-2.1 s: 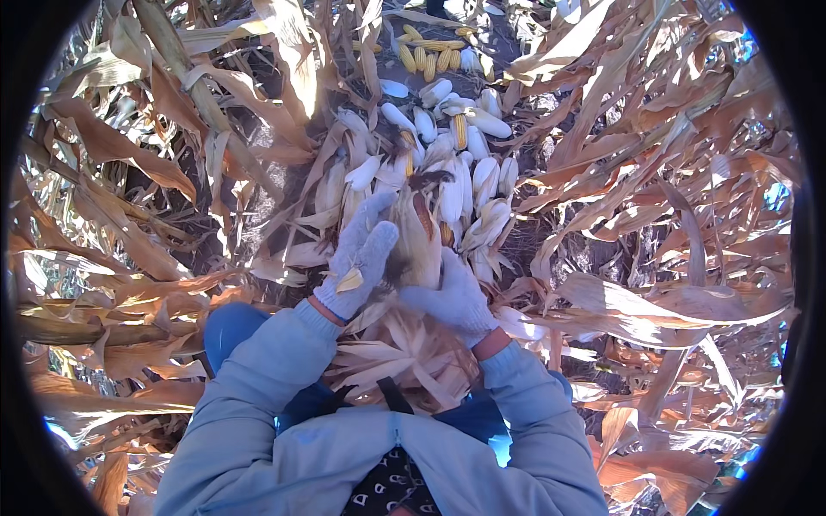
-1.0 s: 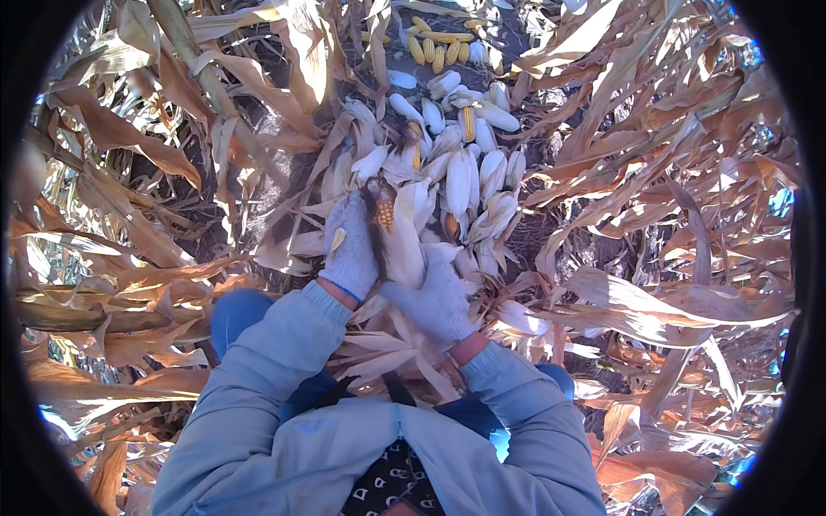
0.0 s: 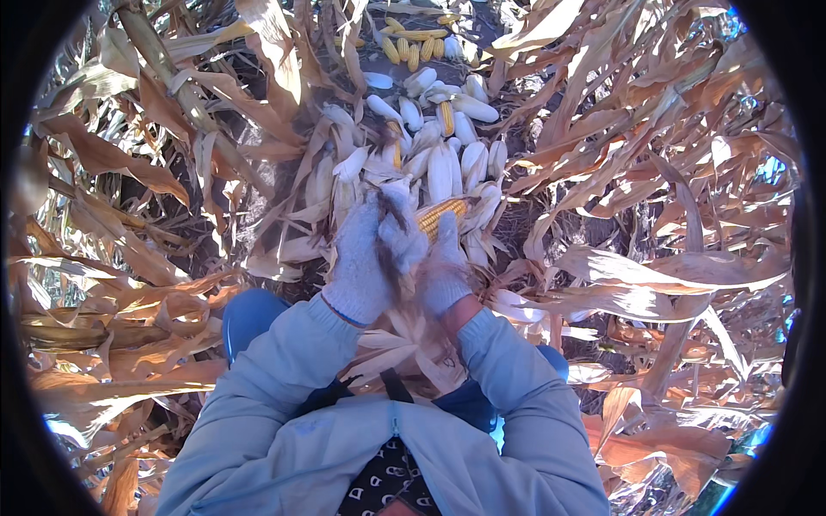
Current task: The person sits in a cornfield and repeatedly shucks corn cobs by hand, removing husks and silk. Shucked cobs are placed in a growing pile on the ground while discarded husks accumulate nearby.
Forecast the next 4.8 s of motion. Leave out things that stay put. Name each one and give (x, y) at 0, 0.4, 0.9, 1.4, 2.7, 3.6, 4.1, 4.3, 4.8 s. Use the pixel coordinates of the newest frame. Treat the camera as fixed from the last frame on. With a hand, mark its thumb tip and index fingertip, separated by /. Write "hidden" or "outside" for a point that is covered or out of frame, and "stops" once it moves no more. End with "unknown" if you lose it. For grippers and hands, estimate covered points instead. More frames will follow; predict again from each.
yellow corn ear with dark silk: (436, 219) (446, 219) (453, 211) (397, 242) (381, 234) (437, 214) (481, 201) (455, 214) (455, 225)
left hand: (368, 187)/(392, 196) (432, 308)/(438, 294) (400, 301)/(424, 274) (412, 231)/(401, 196) (341, 178)/(359, 195) (351, 183)/(364, 203) (361, 197)/(337, 169) (424, 254)/(417, 196) (443, 282)/(449, 233)
right hand: (439, 214)/(394, 206) (448, 202)/(431, 201) (429, 226)/(450, 201) (389, 289)/(383, 248) (378, 264)/(400, 230) (436, 213)/(434, 202) (468, 200)/(486, 184) (440, 218)/(457, 194) (447, 228)/(457, 194)

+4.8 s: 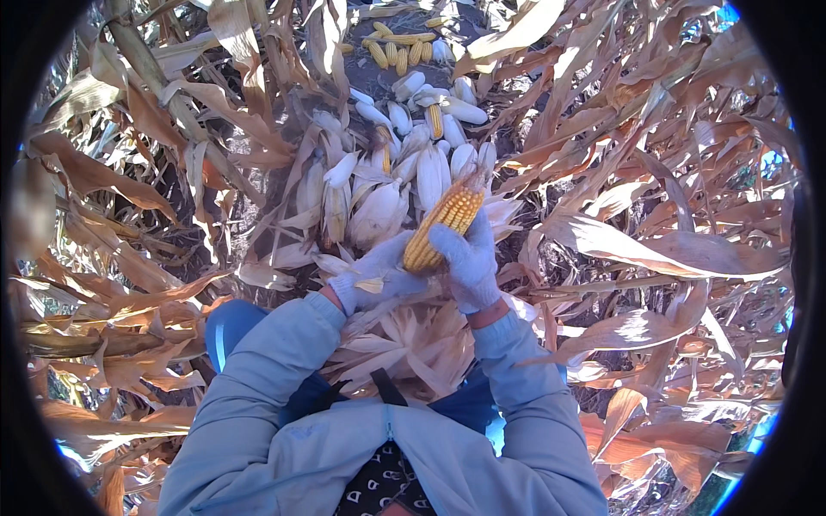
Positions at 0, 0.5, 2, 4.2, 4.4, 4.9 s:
yellow corn ear with dark silk: (443, 228) (430, 231) (398, 219) hidden hidden hidden
left hand: (432, 286)/(438, 237) (432, 287)/(435, 252) (410, 248)/(413, 239) (333, 192)/(335, 175) (328, 192)/(334, 175) (335, 199)/(340, 178)
right hand: (434, 232)/(444, 198) (408, 236)/(429, 207) (437, 213)/(435, 206) (554, 255)/(561, 259) (469, 240)/(470, 234) (418, 281)/(423, 276)

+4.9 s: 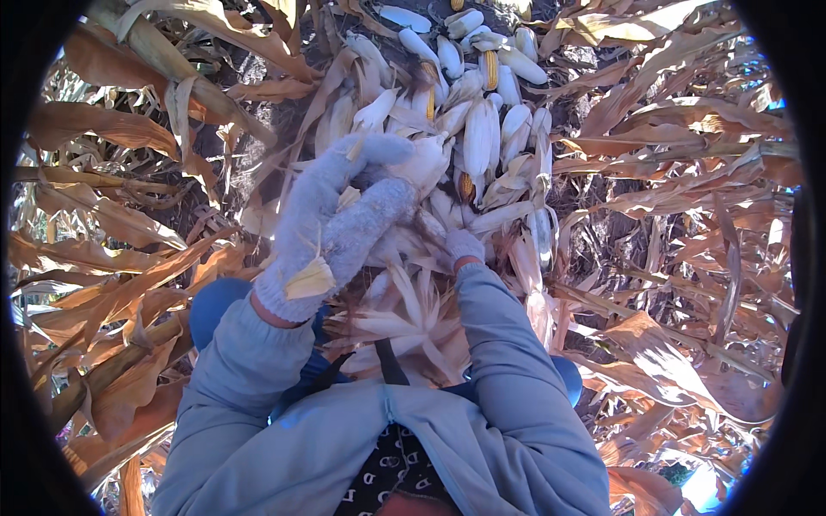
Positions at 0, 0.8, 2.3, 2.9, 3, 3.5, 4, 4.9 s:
yellow corn ear with white husk: (431, 228) (518, 445) (575, 398) (616, 425) (616, 423) (538, 456) (555, 380) (662, 396)
thin metal husking pin: hidden (518, 211) (489, 247) hidden hidden hidden hidden hidden
left hand: (398, 186)/(407, 152) (435, 198)/(447, 193) (443, 232)/(449, 224) (431, 215)/(450, 208) (439, 225)/(447, 202) (427, 176)/(446, 169) (407, 150)/(435, 154) (492, 280)/(504, 278)
right hand: (443, 244)/(449, 238) (509, 229)/(509, 211) (504, 255)/(507, 246) (487, 252)/(479, 207) (467, 270)/(460, 206) (421, 294)/(459, 233) (437, 269)/(457, 230) (539, 207)/(525, 193)

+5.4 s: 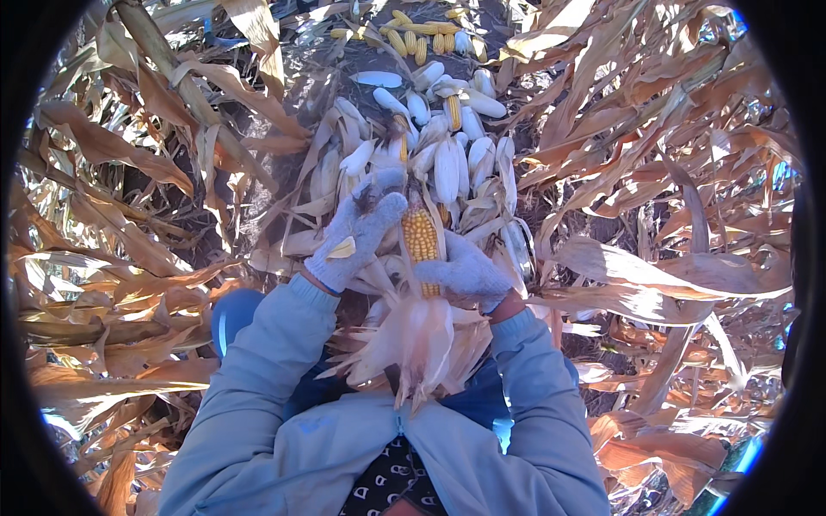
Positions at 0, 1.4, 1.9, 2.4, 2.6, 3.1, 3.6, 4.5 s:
yellow corn ear with white husk: (421, 245) (397, 232) (431, 228) (460, 224) (488, 221) (479, 221) (469, 223) (480, 219)
left hand: (396, 197)/(403, 185) (380, 176)/(388, 178) (394, 191)/(405, 192) (392, 187)/(404, 190) (379, 193)/(397, 191) (448, 260)/(455, 199) (461, 282)/(461, 243) (437, 271)/(429, 247)
right hand: (416, 266)/(409, 239) (400, 260)/(422, 232) (428, 240)/(440, 219) (468, 213)/(465, 199) (524, 200)/(509, 191) (489, 210)/(499, 189) (468, 214)/(469, 191) (474, 207)/(474, 198)

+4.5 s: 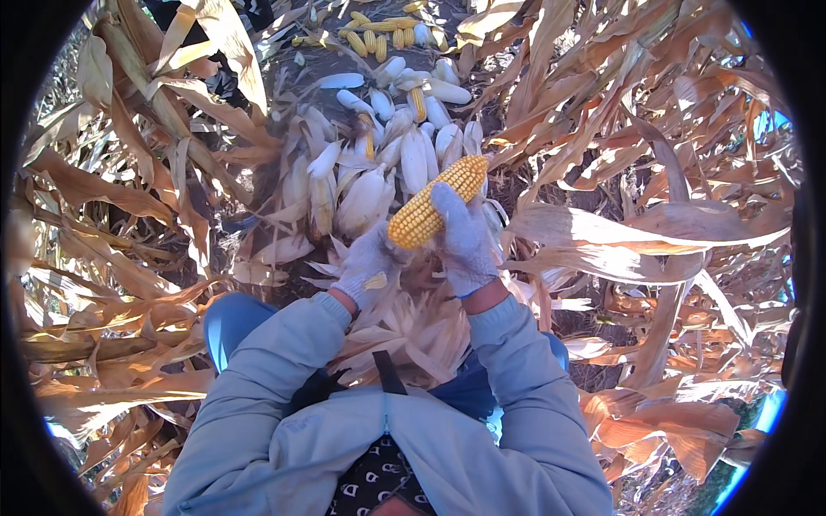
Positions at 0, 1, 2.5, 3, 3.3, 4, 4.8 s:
yellow corn ear with white husk: (438, 203) (394, 222) (379, 31) hidden hidden hidden hidden
large corn ear in pale husk: hidden hidden (450, 198) (450, 198) (450, 198) (481, 209) (501, 232)
thin metal husking pin: hidden hidden (374, 196) (416, 215) hidden hidden hidden
left hand: (407, 261)/(396, 238) (401, 253)/(406, 234) (360, 233)/(368, 225) (369, 262)/(377, 245) (376, 260)/(379, 245) (372, 254)/(370, 242) (374, 268)/(380, 254)
right hand: (424, 191)/(427, 182) (421, 205)/(413, 197) (379, 208)/(361, 201) (412, 225)/(408, 225) (437, 219)/(435, 219) (461, 214)/(475, 214) (479, 264)/(485, 267)

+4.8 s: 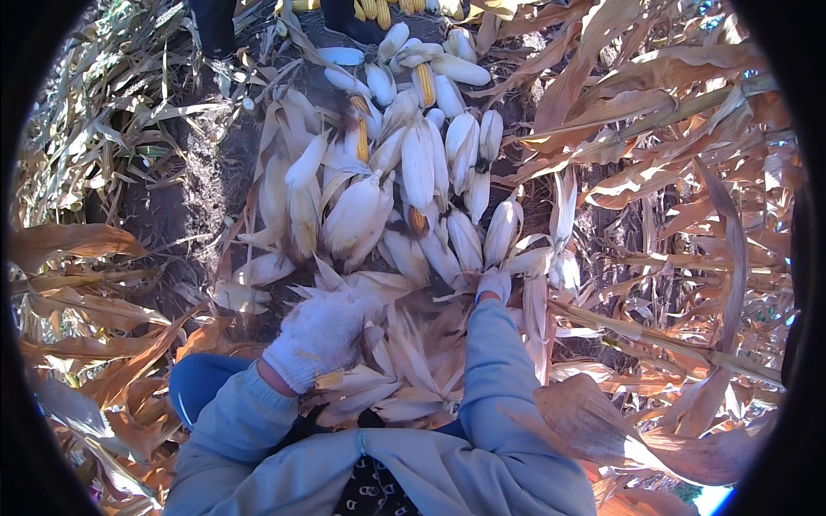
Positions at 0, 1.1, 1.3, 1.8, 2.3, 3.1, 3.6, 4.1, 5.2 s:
large corn ear in pale husk: (503, 231) (506, 216) (504, 234) (400, 320) (364, 297) (369, 294) (393, 337) (352, 311) (359, 310)
thin metal husking pin: hidden hidden hidden hidden (505, 243) (384, 334) (494, 229) (384, 314) hidden
left hand: (364, 335)/(370, 315) (378, 357)/(383, 340) (380, 353)/(383, 333) (332, 308)/(345, 276) (377, 338)/(370, 286) (357, 307)/(349, 271) (371, 357)/(368, 318) (345, 319)/(349, 285) (324, 302)/(317, 261)
right hand: (478, 267)/(484, 269) (501, 229)/(499, 227) (509, 225)/(506, 227) (461, 313)/(460, 311) (499, 260)/(492, 245) (402, 340)/(405, 331) (495, 242)/(494, 234) (399, 326)/(397, 310) (362, 341)/(354, 304)

